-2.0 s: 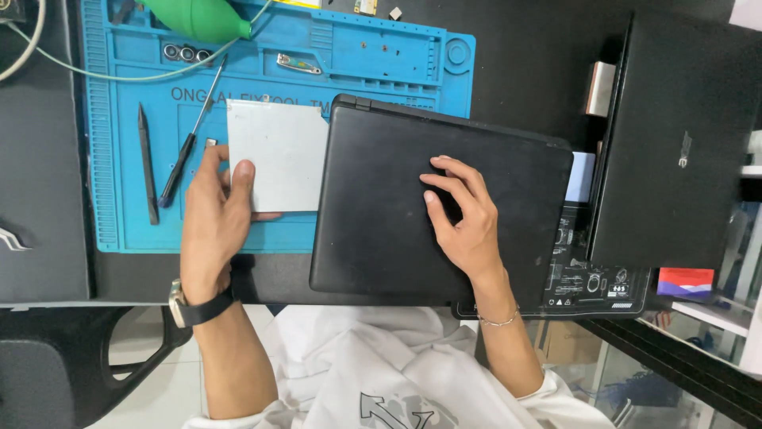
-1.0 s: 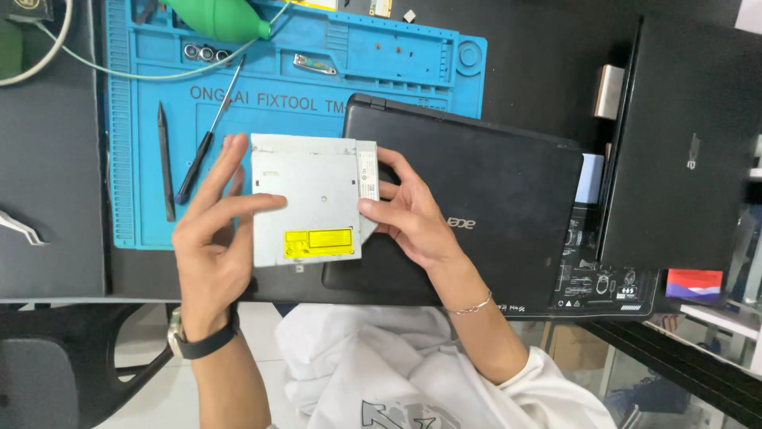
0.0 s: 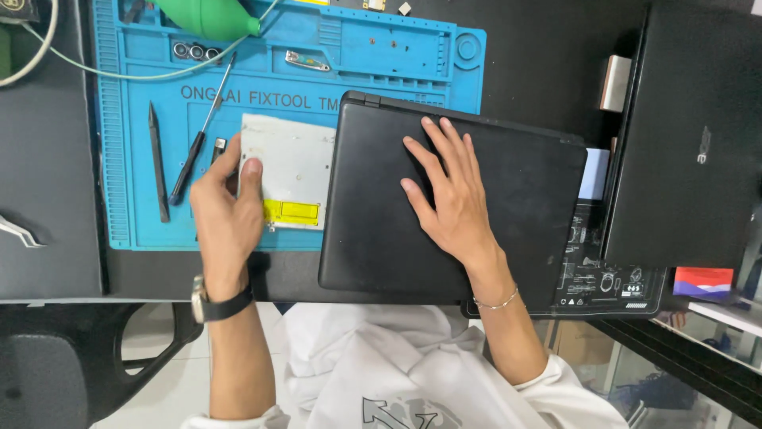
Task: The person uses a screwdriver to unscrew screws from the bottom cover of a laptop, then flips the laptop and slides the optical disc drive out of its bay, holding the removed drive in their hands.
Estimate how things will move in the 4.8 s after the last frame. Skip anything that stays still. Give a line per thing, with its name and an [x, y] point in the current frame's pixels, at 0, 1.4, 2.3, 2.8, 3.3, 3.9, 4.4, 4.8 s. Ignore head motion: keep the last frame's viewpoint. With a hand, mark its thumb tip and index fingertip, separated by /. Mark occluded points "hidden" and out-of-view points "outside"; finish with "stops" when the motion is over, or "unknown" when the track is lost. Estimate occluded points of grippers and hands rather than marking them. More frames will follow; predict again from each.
silver optical disc drive: [294, 173] [304, 162] [299, 160] [296, 171] [280, 191] [325, 292] [303, 304] [290, 288]
closed black Acer laptop: [449, 203] [449, 203] [449, 203] [451, 201] [459, 212] [511, 280] [486, 268] [464, 264]
left hand: [255, 159]/[243, 135] [280, 149]/[257, 136] [271, 145]/[250, 141] [264, 152]/[245, 151] [238, 176]/[221, 166] [246, 300]/[202, 258] [268, 313]/[214, 273] [253, 298]/[205, 267]
right hand: [405, 181]/[409, 140] [407, 179]/[410, 139] [428, 136]/[447, 100] [425, 119]/[454, 104] [427, 105]/[474, 122] [708, 178]/[643, 169] [649, 145]/[610, 170] [591, 111]/[576, 153]

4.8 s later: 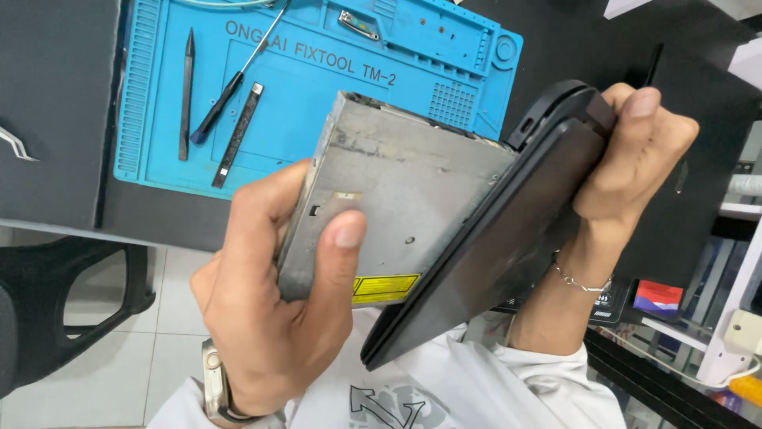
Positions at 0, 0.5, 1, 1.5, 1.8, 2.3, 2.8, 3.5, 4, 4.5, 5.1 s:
silver optical disc drive: [399, 205] [354, 179] [327, 166] [323, 166] [315, 158] [315, 166] [303, 177] [308, 184] [322, 178] [323, 179] [300, 189]
closed black Acer laptop: [500, 236] [471, 212] [463, 198] [462, 194] [451, 188] [447, 193] [445, 193] [450, 196] stops
left hand: [356, 213]/[315, 170] [331, 174]/[305, 143] [285, 156]/[269, 143] [288, 155]/[269, 138] [290, 144]/[277, 136] [289, 146]/[279, 141] [276, 163]/[270, 159] [277, 175]/[270, 169] [296, 158]/[287, 156] [298, 159]/[285, 156] [282, 182]/[267, 170]
right hand: [655, 100]/[610, 148] [542, 69]/[533, 115] [505, 56]/[521, 116] [464, 60]/[482, 107] [439, 66]/[456, 107] [416, 79]/[442, 118] [412, 82]/[440, 118] [408, 86]/[432, 117] [408, 88]/[422, 107] [408, 87]/[420, 106] [404, 90]/[428, 122]

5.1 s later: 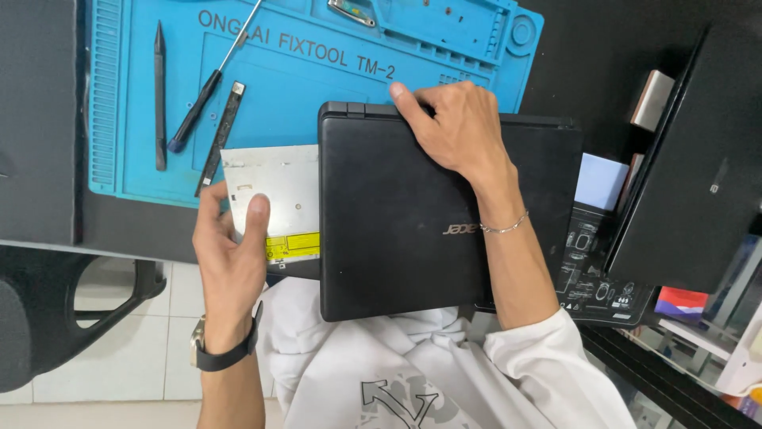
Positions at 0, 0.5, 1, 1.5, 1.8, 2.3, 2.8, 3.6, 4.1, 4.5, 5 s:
silver optical disc drive: [283, 204] [283, 200] [102, 226] [270, 224] [269, 226] [228, 183] [226, 185] [163, 202] [258, 174] [279, 172] [296, 175]
closed black Acer laptop: [448, 211] [465, 213] [472, 202] [473, 198] [476, 200] [475, 198] [476, 201] [473, 199] stops
left hand: [261, 198]/[247, 183] [260, 198]/[245, 179] [144, 226]/[126, 215] [225, 249]/[247, 243] [211, 258]/[227, 242] [215, 227]/[183, 222] [179, 207]/[152, 206] [33, 235]/[183, 123] [244, 172]/[223, 152] [267, 168]/[248, 141] [285, 172]/[267, 140]
right hand: [396, 89]/[426, 121] [429, 78]/[458, 129] [450, 70]/[479, 122] [440, 76]/[472, 122] [439, 78]/[462, 116] [435, 79]/[453, 111] stops

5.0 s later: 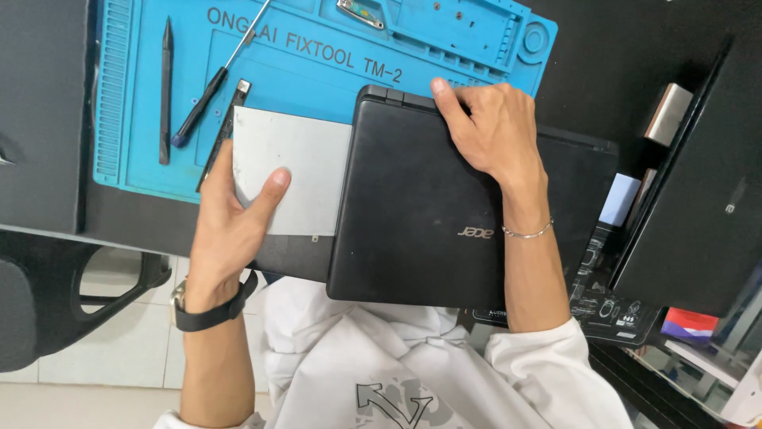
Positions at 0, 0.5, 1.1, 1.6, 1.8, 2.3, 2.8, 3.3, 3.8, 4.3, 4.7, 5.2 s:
silver optical disc drive: [298, 173] [298, 167] [297, 171] [225, 169] [246, 149] [255, 174] [258, 161] [278, 182] [296, 176] [295, 175] [222, 176] [251, 184]
left hand: [286, 169]/[271, 137] [289, 165]/[276, 139] [287, 165]/[271, 141] [187, 176]/[191, 154] [247, 194]/[216, 159] [227, 209]/[236, 161] [215, 186]/[201, 161] [243, 189]/[231, 162] [260, 188]/[245, 166] [256, 190]/[240, 172] [225, 217]/[202, 196] [191, 175]/[194, 159]

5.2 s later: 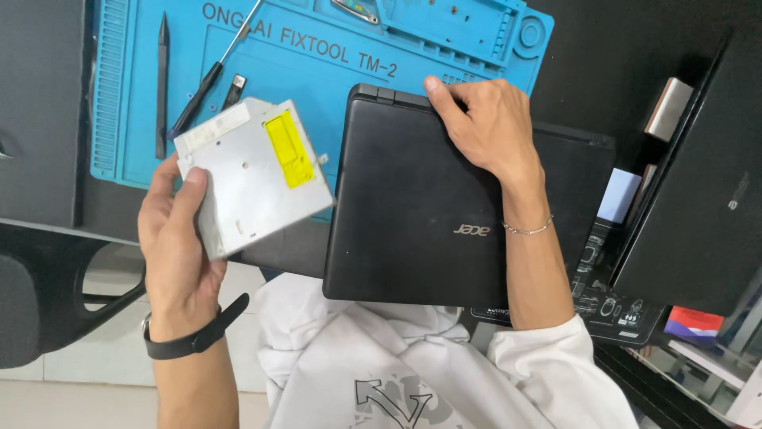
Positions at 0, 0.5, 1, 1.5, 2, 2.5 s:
silver optical disc drive: [252, 178] [244, 168] [278, 157] [291, 156] [288, 164] [281, 178]
left hand: [193, 167]/[197, 152] [191, 147]/[192, 121] [225, 138]/[221, 114] [242, 138]/[244, 119] [266, 170]/[235, 129] [260, 137]/[264, 122]

